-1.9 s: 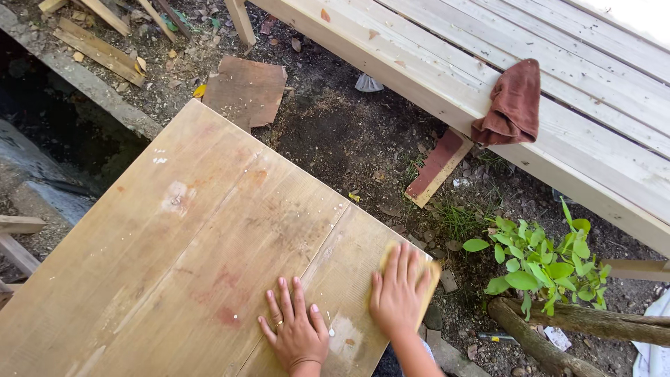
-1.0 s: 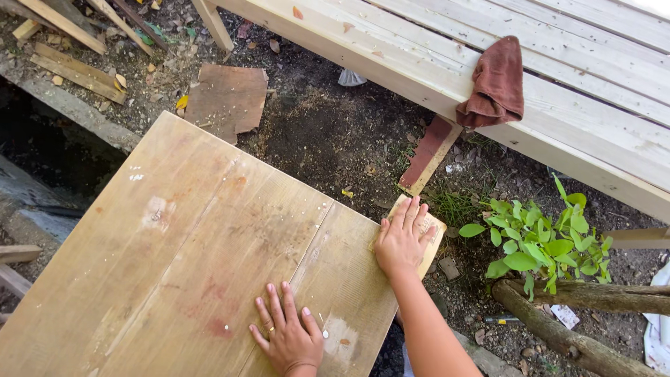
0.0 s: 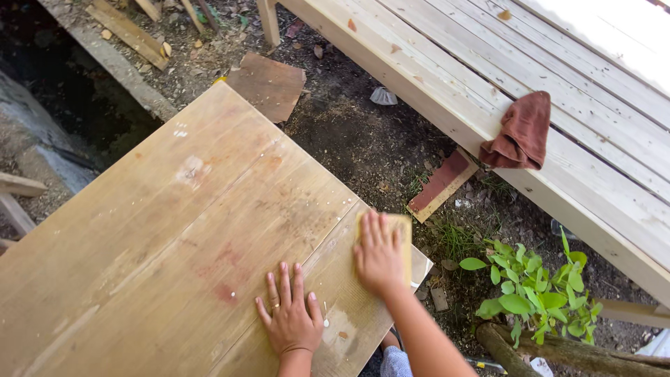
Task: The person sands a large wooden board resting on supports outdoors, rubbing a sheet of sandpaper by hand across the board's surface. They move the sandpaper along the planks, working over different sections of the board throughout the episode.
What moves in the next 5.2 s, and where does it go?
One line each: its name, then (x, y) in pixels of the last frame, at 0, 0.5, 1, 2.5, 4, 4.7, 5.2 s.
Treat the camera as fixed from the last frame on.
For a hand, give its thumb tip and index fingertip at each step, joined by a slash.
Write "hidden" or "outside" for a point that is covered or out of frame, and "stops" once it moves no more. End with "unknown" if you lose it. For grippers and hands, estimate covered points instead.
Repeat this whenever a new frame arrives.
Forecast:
yellow sandpaper sheet: (385, 247) (414, 247) (410, 272) (414, 254) (379, 231) (378, 224) (385, 230)
left hand: (311, 295)/(295, 264) (324, 282)/(312, 252) (347, 284)/(335, 249) (341, 289)/(332, 255) (341, 295)/(332, 261) (342, 288)/(334, 254) (342, 285)/(333, 252)
right hand: (357, 241)/(369, 213) (389, 233)/(407, 212) (385, 261)/(407, 238) (395, 239)/(411, 222) (359, 225)/(374, 203) (358, 233)/(366, 204) (365, 237)/(375, 207)

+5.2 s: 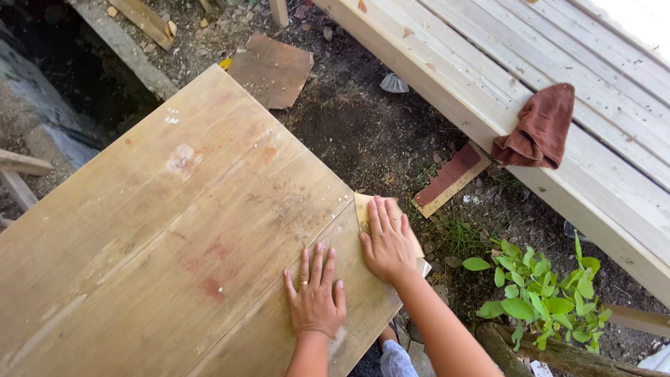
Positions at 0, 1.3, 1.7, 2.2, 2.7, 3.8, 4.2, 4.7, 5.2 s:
yellow sandpaper sheet: (386, 227) outside outside outside outside outside outside outside outside
left hand: (338, 283)/(330, 248) outside outside outside outside outside outside outside outside
right hand: (364, 234)/(377, 203) outside outside (153, 376)/(128, 353) (154, 363)/(141, 331) (162, 358)/(130, 347) (163, 362)/(132, 349) (163, 361)/(134, 348) (166, 361)/(139, 347)

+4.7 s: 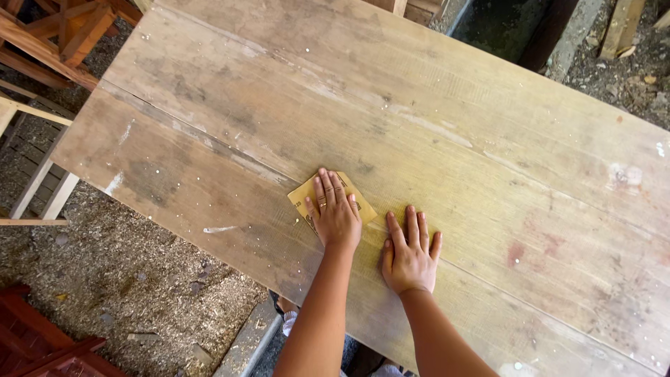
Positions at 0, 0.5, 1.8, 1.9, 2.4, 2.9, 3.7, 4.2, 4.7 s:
yellow sandpaper sheet: (332, 204) (309, 240) (227, 161) (237, 171) (276, 267) (168, 180) (353, 195) (379, 212) (362, 276)
left hand: (355, 192)/(333, 167) (329, 228)/(305, 207) (243, 140)/(215, 122) (252, 152)/(223, 134) (285, 257)/(252, 245) (180, 157)/(142, 146) (374, 198)/(364, 166) (401, 224)/(411, 190) (371, 302)/(397, 274)
right hand: (389, 241)/(392, 213) (391, 244)/(393, 216) (390, 243)/(395, 215) (389, 243)/(394, 214) (388, 243)/(394, 215) (392, 244)/(398, 216) (385, 258)/(395, 228) (395, 268)/(417, 242) (420, 272)/(449, 255)

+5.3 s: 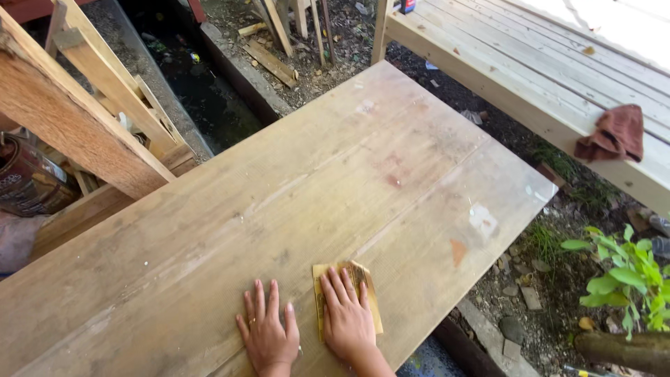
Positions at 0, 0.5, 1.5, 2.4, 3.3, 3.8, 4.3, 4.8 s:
yellow sandpaper sheet: (347, 298) (375, 337) (442, 300) (485, 187) (507, 223) (505, 223) (508, 241) (480, 259)
left hand: (290, 303)/(271, 277) (299, 304)/(276, 278) (418, 262)/(421, 234) (405, 262)/(401, 238) (405, 261)/(402, 236) (403, 264)/(400, 239) (403, 263)/(401, 238) (406, 259)/(403, 234)
right hand: (328, 308)/(325, 275) (350, 331)/(360, 298) (421, 284)/(438, 257) (467, 175)/(473, 160) (484, 209)/(499, 194) (484, 213)/(495, 195) (485, 225)/(503, 207) (457, 253)/(471, 227)

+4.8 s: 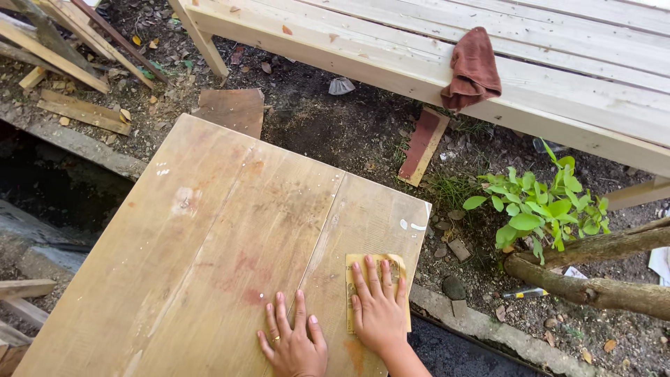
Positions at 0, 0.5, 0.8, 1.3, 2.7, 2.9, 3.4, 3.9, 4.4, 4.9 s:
yellow sandpaper sheet: (377, 293) (373, 265) (360, 283) (338, 299) (333, 225) (316, 215) (287, 191) (286, 193) (252, 169) (261, 173)
left hand: (311, 317)/(297, 292) (317, 305)/(304, 278) (323, 299)/(309, 271) (271, 304)/(248, 280) (266, 261)/(238, 243) (256, 233)/(223, 225) (261, 240)/(224, 232) (265, 241)/(226, 235) (263, 238)/(226, 230) (262, 235)/(226, 227)
right hand: (354, 295)/(356, 261) (352, 266)/(353, 235) (337, 288)/(338, 255) (315, 300)/(314, 266) (313, 237)/(308, 206) (306, 235)/(285, 210) (263, 195)/(246, 167) (279, 210)/(261, 185) (244, 183)/(229, 162) (255, 188)/(236, 167)

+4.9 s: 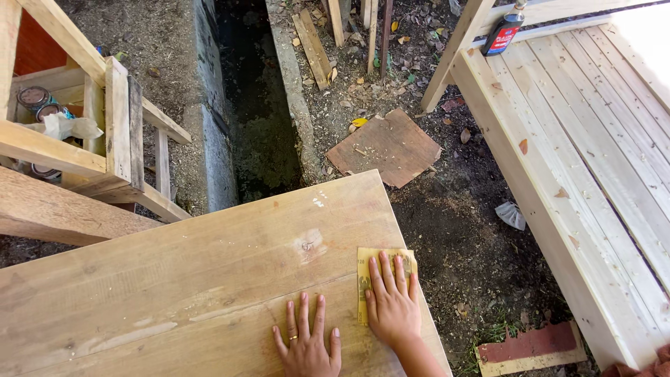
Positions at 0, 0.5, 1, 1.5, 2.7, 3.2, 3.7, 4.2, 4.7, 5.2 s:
yellow sandpaper sheet: (387, 286) (383, 325) (390, 335) (381, 293) (395, 347) (397, 338) (392, 301) (386, 256) (385, 302) (379, 275)
right hand: (370, 290)/(374, 258) (366, 330)/(371, 294) (369, 339)/(377, 302) (363, 298)/(370, 264) (376, 351)/(395, 314) (376, 340)/(382, 302) (372, 307)/(380, 272) (368, 264)/(372, 234) (366, 316)/(364, 281) (360, 289)/(361, 257)

